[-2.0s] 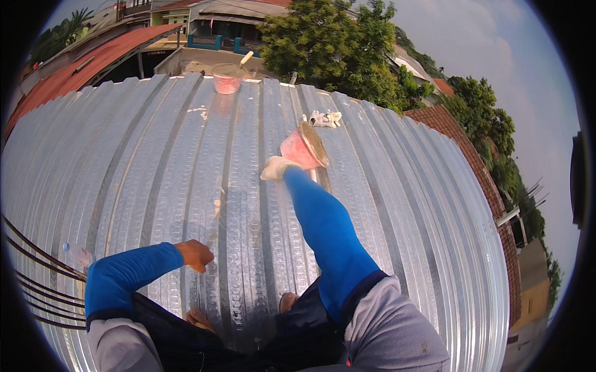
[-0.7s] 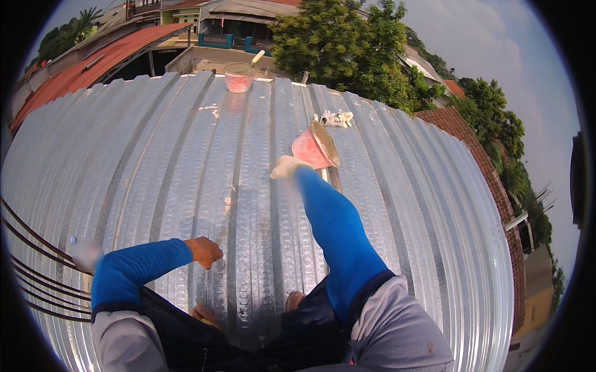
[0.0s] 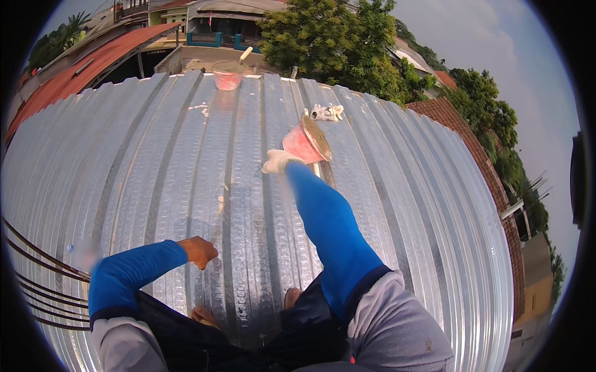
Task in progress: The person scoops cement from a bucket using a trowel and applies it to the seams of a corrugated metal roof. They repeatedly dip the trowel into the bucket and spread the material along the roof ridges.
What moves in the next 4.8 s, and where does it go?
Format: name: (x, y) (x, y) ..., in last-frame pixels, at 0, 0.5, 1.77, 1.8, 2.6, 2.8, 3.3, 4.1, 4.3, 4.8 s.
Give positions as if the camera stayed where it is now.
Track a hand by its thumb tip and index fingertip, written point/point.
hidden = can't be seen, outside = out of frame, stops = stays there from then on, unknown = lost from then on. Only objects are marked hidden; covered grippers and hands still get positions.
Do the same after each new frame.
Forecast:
right hand: (265, 171)/(270, 155) (264, 173)/(272, 167) (263, 177)/(270, 172) (263, 177)/(270, 172) (262, 173)/(269, 166) stops

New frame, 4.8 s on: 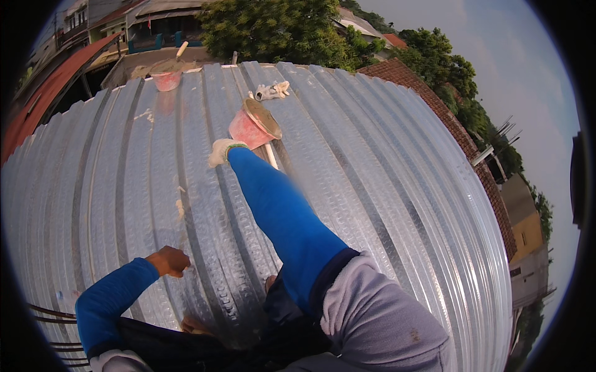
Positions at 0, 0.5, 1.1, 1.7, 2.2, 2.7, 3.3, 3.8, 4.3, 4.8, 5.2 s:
left hand: (181, 277)/(184, 267) (180, 273)/(180, 268) (174, 281)/(177, 269) (175, 279)/(178, 267) (176, 279)/(179, 267) (176, 278)/(179, 266) (178, 278)/(181, 266) (178, 276)/(180, 268) (181, 274)/(180, 269) (177, 279)/(180, 271) (172, 282)/(173, 275)

